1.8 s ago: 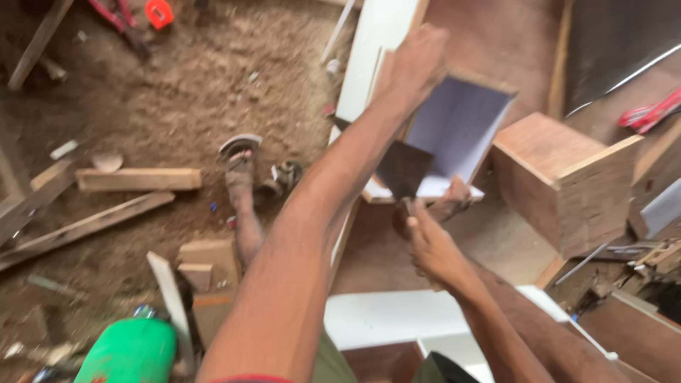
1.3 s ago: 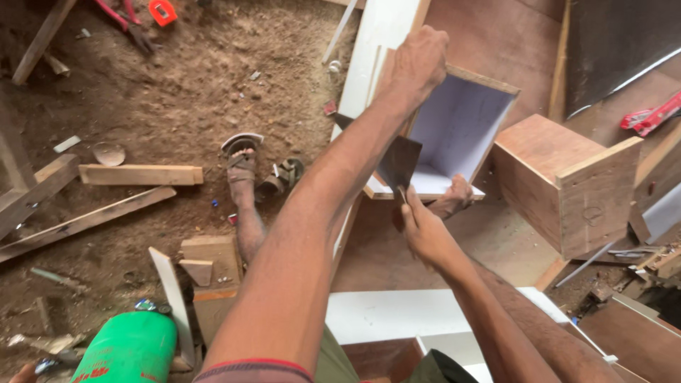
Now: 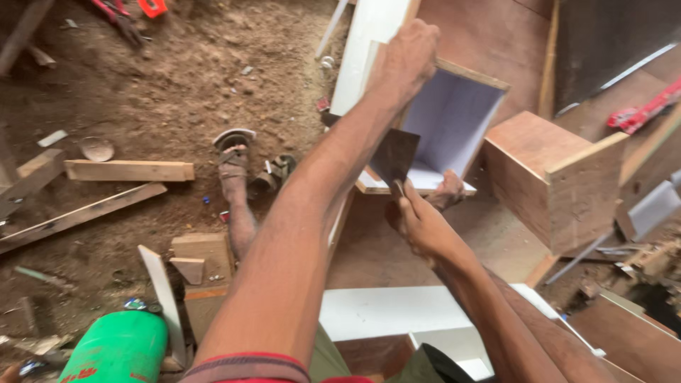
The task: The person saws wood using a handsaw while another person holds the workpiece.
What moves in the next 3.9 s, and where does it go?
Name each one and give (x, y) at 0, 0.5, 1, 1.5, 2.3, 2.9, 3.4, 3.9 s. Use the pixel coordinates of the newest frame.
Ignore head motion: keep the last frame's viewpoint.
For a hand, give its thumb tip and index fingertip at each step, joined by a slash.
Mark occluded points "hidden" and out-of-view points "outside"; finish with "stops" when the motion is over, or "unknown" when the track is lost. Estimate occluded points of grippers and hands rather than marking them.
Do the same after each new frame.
handsaw with wooden handle: (394, 160) (402, 177) (393, 167) (422, 184) (396, 174) (375, 163) (401, 165) (390, 164)
plywood drawer with white lining: (438, 124) (443, 126) (450, 133) (439, 119) (436, 127) (429, 123) (439, 125) (439, 119)
left hand: (421, 47)/(428, 47) (425, 42)/(431, 44) (439, 54)/(445, 51) (425, 44)/(431, 44) (425, 58)/(431, 54) (417, 57)/(417, 58) (425, 49)/(414, 51) (339, 154)/(340, 161)
right hand: (403, 207)/(398, 186) (409, 243)/(409, 208) (396, 194)/(399, 166) (438, 247)/(431, 223) (411, 214)/(409, 188) (396, 207)/(392, 176) (414, 230)/(414, 199) (406, 224)/(408, 188)

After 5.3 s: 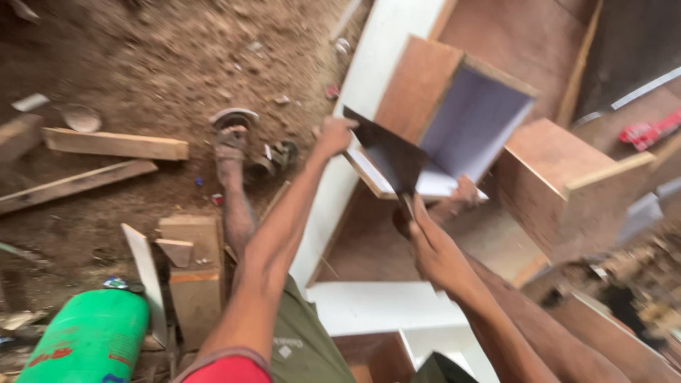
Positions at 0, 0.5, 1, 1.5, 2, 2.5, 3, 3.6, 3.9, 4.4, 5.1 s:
handsaw with wooden handle: (396, 160) (404, 162) (394, 158) (399, 161) (399, 161) (391, 159) (400, 161) (401, 159) (406, 164) (426, 180) (398, 157)
plywood drawer with white lining: (452, 117) (440, 106) (445, 110) (444, 109) (433, 95) (446, 107) (433, 100) (450, 108) (443, 104) (436, 103) (442, 100)
left hand: (344, 132)/(355, 126) (342, 121)/(349, 120) (344, 128)/(352, 127) (347, 121)/(346, 125) (342, 116)/(343, 119) (349, 131)/(354, 134) (345, 124)/(343, 128) (354, 127)/(356, 131) (353, 132)/(358, 133) (357, 139)/(361, 140) (348, 133)/(358, 132)
right hand: (408, 226)/(409, 192) (427, 236)/(419, 209) (420, 226)/(411, 208) (420, 228)/(414, 202) (427, 237)/(423, 206) (414, 229)/(417, 195) (426, 233)/(426, 201) (429, 232)/(422, 207) (431, 240)/(432, 206) (455, 255)/(453, 214) (422, 225)/(417, 195)

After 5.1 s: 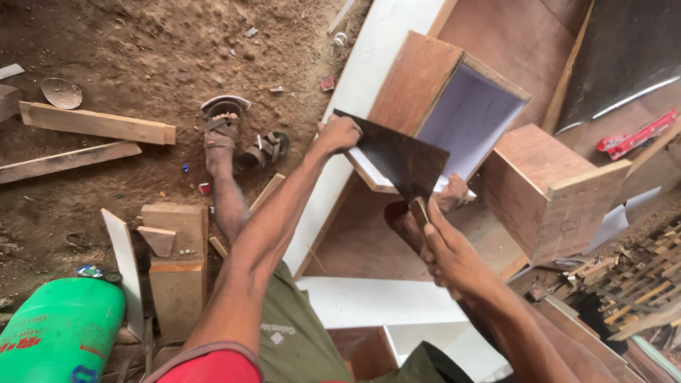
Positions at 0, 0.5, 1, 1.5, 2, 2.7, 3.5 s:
handsaw with wooden handle: (404, 162) (395, 162) (403, 162) (427, 193) (438, 201) (450, 208) (442, 318)
plywood drawer with white lining: (445, 110) (436, 111) (434, 108) (435, 106) (436, 107) (435, 125) (435, 125)
left hand: (353, 136)/(362, 136) (349, 136)/(354, 137) (349, 135)/(356, 135) (352, 136)/(362, 136) (354, 136)/(365, 138) (333, 131)/(344, 128) (323, 166)/(316, 176)
right hand: (425, 229)/(420, 199) (414, 231)/(412, 207) (437, 244)/(435, 212) (451, 278)/(448, 238) (462, 284)/(465, 243) (476, 291)/(482, 256) outside/(394, 374)

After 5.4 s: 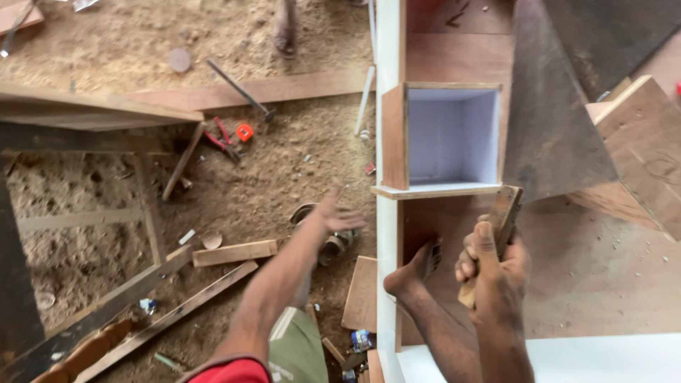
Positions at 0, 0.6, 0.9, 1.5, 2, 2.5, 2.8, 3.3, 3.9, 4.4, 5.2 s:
handsaw with wooden handle: (548, 122) (659, 185) outside outside outside (628, 187) (568, 129) (514, 95) (499, 96) (494, 114) (523, 95)
plywood drawer with white lining: (445, 138) (458, 130) (476, 109) (525, 85) (544, 89) (521, 97) (551, 97) (534, 83) (546, 98) (540, 99) (529, 100)
left hand: (333, 182)/(353, 211) (402, 169)/(412, 170) (431, 148)/(441, 152) (506, 99)/(503, 107) (503, 82)/(485, 53) (507, 34)/(483, 33) (487, 46)/(482, 25) (478, 16)/(471, 7) (495, 24)/(468, 14) (487, 27)/(472, 14) (481, 24)/(467, 3)
right hand: (483, 225)/(479, 223) (562, 246)/(548, 256) (594, 252)/(574, 265) (622, 259)/(600, 272) (627, 265)/(597, 274) (566, 242)/(539, 249) (551, 207)/(520, 205) (500, 182)/(500, 158) (486, 164)/(481, 152) (486, 186)/(486, 168) (502, 166)/(514, 142)

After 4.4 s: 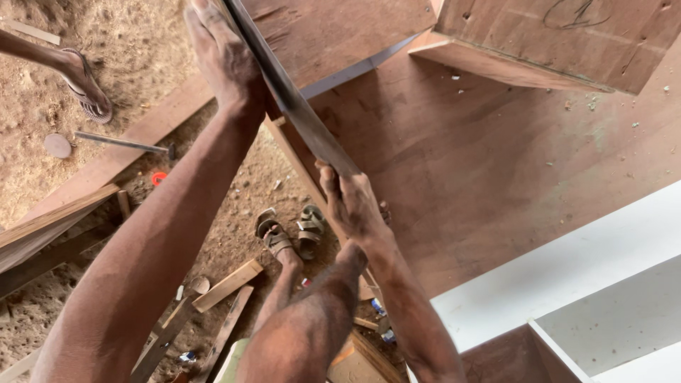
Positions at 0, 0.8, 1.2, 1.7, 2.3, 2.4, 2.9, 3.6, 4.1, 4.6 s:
handsaw with wooden handle: (285, 96) (270, 79) (280, 74) (258, 69) (243, 55) (257, 82) (263, 41) (559, 167) (512, 206) (457, 209)
plywood drawer with white lining: (335, 37) (329, 44) (334, 42) (320, 24) outside outside outside (339, 8) (351, 22) (198, 122)
left hand: (199, 12)/outside (194, 11)/outside (223, 31)/(194, 8) (194, 9)/outside outside outside outside outside outside/(322, 12) (341, 28)/(329, 44)
right hand: (330, 174)/(323, 152) (307, 160)/(302, 127) (314, 165)/(312, 129) (308, 164)/(307, 144) (307, 151)/(310, 160) (311, 164)/(309, 161) (312, 138)/(306, 150) (443, 254)/(475, 248) (445, 237)/(462, 243) (416, 249)/(440, 245)

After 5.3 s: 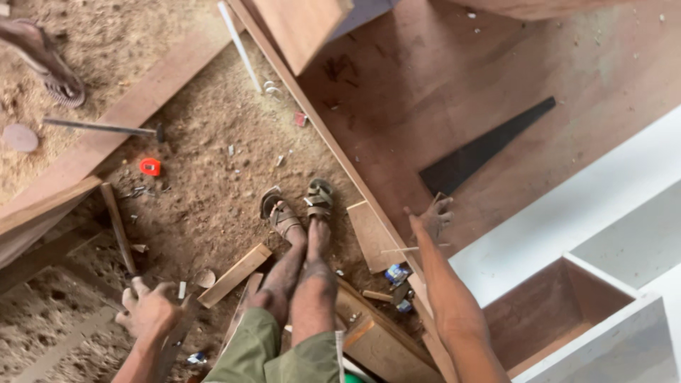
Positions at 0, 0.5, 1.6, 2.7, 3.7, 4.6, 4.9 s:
left hand: (189, 295)/(166, 277) (196, 308)/(184, 300) (184, 274)/(190, 280) (181, 321)/(182, 322) (260, 374)/(266, 367) (176, 349)/(190, 341) (229, 339)/(244, 331)
right hand: (404, 211)/(453, 198) (381, 233)/(418, 220) (399, 273)/(404, 269) (397, 285)/(398, 280) (319, 217)/(331, 199) (274, 193)/(279, 191) (136, 127)/(147, 125)

